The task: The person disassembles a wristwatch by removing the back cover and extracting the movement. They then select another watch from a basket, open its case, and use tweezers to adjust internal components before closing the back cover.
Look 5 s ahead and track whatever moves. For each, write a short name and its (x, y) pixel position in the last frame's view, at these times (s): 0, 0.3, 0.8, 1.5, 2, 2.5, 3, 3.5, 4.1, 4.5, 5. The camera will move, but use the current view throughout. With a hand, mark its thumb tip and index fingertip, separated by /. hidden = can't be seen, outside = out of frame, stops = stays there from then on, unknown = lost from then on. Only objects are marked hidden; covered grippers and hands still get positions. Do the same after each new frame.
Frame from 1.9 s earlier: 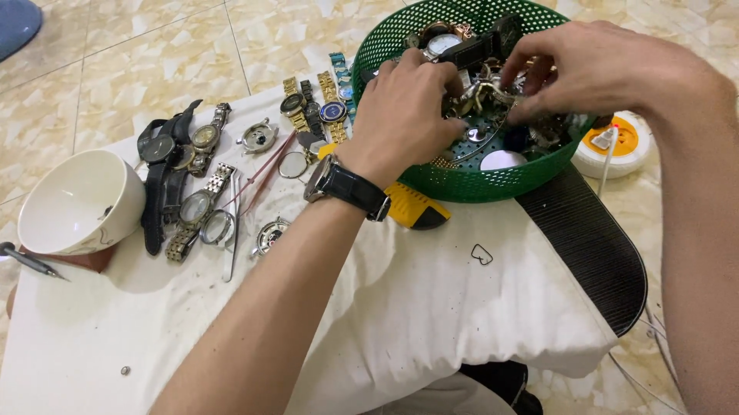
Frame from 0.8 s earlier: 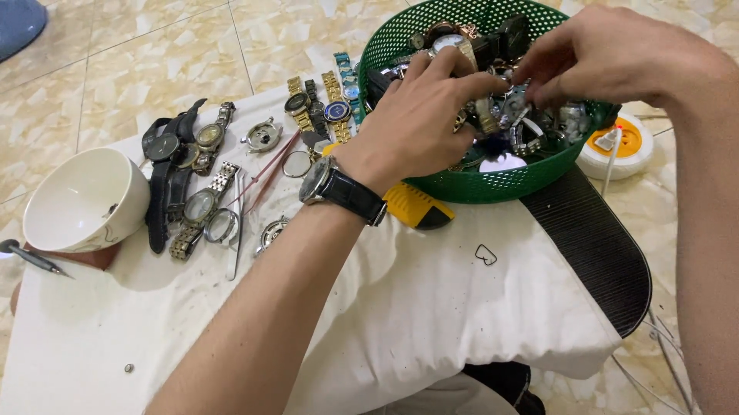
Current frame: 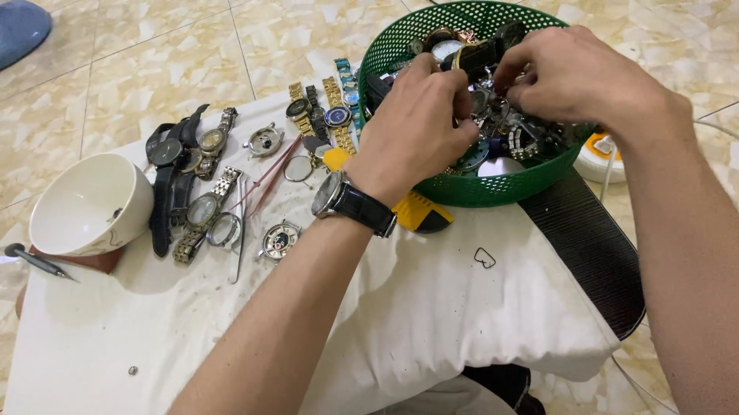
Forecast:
strapless blue-dial watch: (279, 241) (279, 241) (279, 241) (279, 241) (279, 241) (279, 241) (303, 226) stops
silver coin cell battery: hidden hidden (332, 275) (344, 260) (342, 262) (323, 239) (304, 216) (315, 217) (310, 210) (311, 216) (314, 222)
left hand: (463, 124)/(457, 118) (457, 111)/(460, 106) (527, 130)/(508, 119) (552, 120)/(531, 139) (560, 180)/(546, 141) (341, 205)/(330, 202) (317, 234)/(305, 213) (318, 238)/(308, 220) (310, 227)/(303, 213) (289, 207)/(291, 208) (296, 229)/(301, 223)
right hand: (536, 98)/(508, 86) (492, 102)/(506, 93) (526, 114)/(521, 85) (422, 163)/(460, 143) (342, 275)/(344, 275) (311, 152)/(290, 140) (316, 220)/(303, 218) (325, 196)/(309, 189) (314, 214)/(317, 217) (319, 223)/(310, 220) (325, 223)/(317, 222)

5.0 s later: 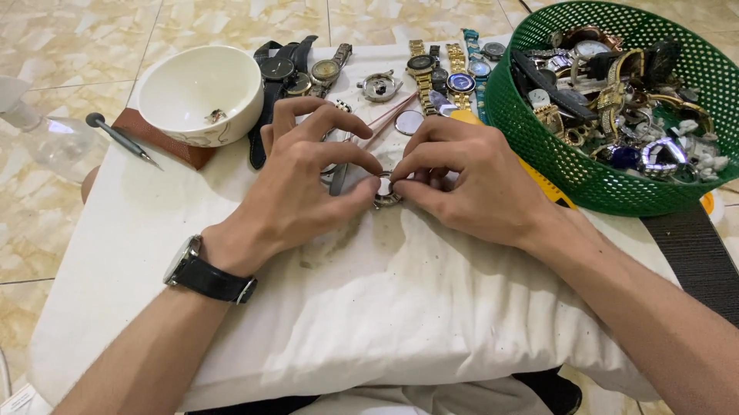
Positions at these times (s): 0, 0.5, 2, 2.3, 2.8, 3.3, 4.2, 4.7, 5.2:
strapless blue-dial watch: (386, 189) (389, 190) (385, 192) (382, 186) (387, 159) stops
left hand: (370, 187)/(372, 183) (377, 196)/(375, 185) (365, 211)/(373, 195) (363, 207)/(375, 181) (364, 163)/(369, 146) (365, 156)/(368, 143) (363, 155)/(368, 143) (366, 161)/(374, 143) (364, 162)/(375, 140)
right hand: (403, 188)/(396, 185) (406, 180)/(402, 183) (402, 207)/(388, 189) (401, 195)/(389, 183) (403, 149)/(391, 156) (402, 136)/(387, 149) (402, 136)/(387, 150) (412, 122)/(389, 145) (407, 126)/(390, 147)

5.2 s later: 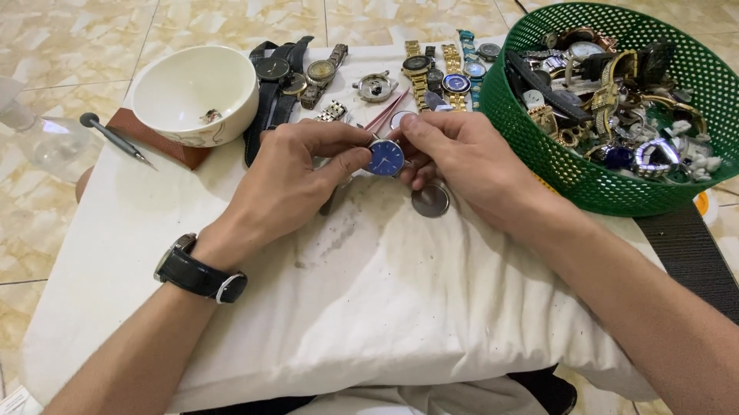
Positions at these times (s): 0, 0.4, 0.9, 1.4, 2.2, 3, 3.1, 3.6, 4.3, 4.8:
right hand: (407, 125)/(389, 146) (406, 129)/(390, 151) (405, 129)/(389, 151) (403, 135)/(390, 161) (408, 143)/(391, 159) (399, 179)/(390, 166) stops

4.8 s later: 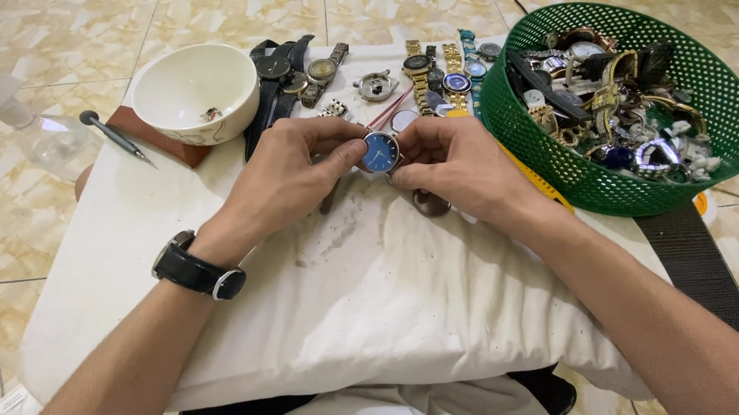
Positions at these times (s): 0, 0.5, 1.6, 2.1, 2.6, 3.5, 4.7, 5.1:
strapless blue-dial watch: (380, 152) (380, 152) (380, 151) (392, 134) (387, 141) (376, 153) (378, 173) (373, 178)
left hand: (358, 150)/(365, 139) (358, 151)/(367, 140) (359, 151)/(368, 138) (372, 153)/(379, 130) (377, 172)/(376, 123) (368, 188)/(380, 125) (392, 207)/(370, 158) (380, 212)/(368, 166)
right hand: (400, 178)/(393, 167) (398, 176)/(386, 162) (379, 171)/(390, 134) (402, 158)/(405, 104) (399, 173)/(404, 106) (391, 189)/(380, 99) (431, 143)/(430, 135) (467, 133)/(444, 111)

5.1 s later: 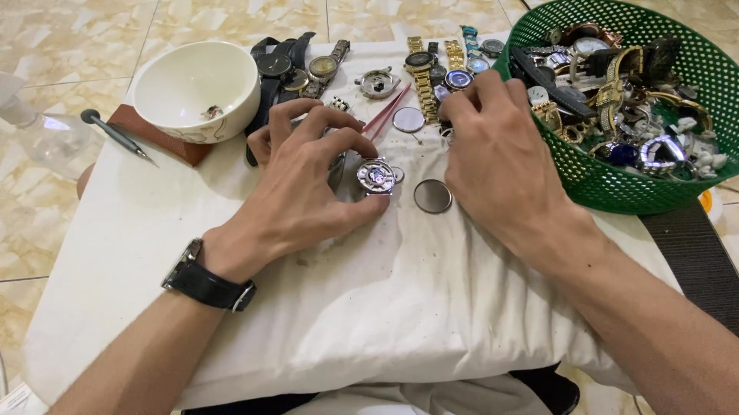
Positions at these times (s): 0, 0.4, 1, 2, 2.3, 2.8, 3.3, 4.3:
pink tweezers: (386, 112) (376, 131) (424, 96) (403, 148) (391, 163) stops
left hand: (382, 211)/(370, 165) (389, 212)/(373, 159) (391, 196)/(369, 153) (381, 193)/(366, 154) stops
right hand: (469, 131)/(447, 109) (384, 133)/(381, 122) (426, 124)/(437, 105) (404, 157)/(393, 150) (403, 164)/(395, 165) (402, 164)/(385, 159) stops

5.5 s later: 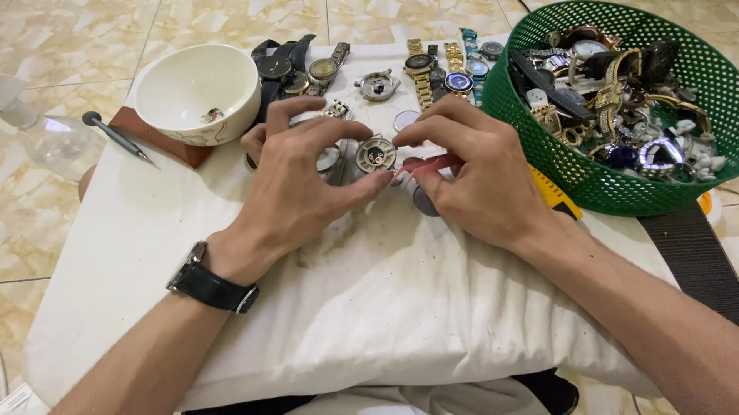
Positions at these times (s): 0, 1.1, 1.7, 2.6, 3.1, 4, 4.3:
pink tweezers: (425, 165) (439, 151) (426, 170) (424, 172) (424, 170) (423, 170) (427, 165)
left hand: (384, 183)/(370, 140) (369, 147)/(385, 150) (357, 130)/(378, 156) (358, 129)/(375, 165) (359, 131)/(376, 164) (358, 130)/(373, 165) (369, 149)/(381, 148)
right hand: (419, 166)/(397, 147) (411, 149)/(402, 109) (394, 181)/(387, 125) (396, 182)/(389, 126) (389, 181)/(391, 128) (393, 180)/(398, 131) (401, 168)/(405, 138)

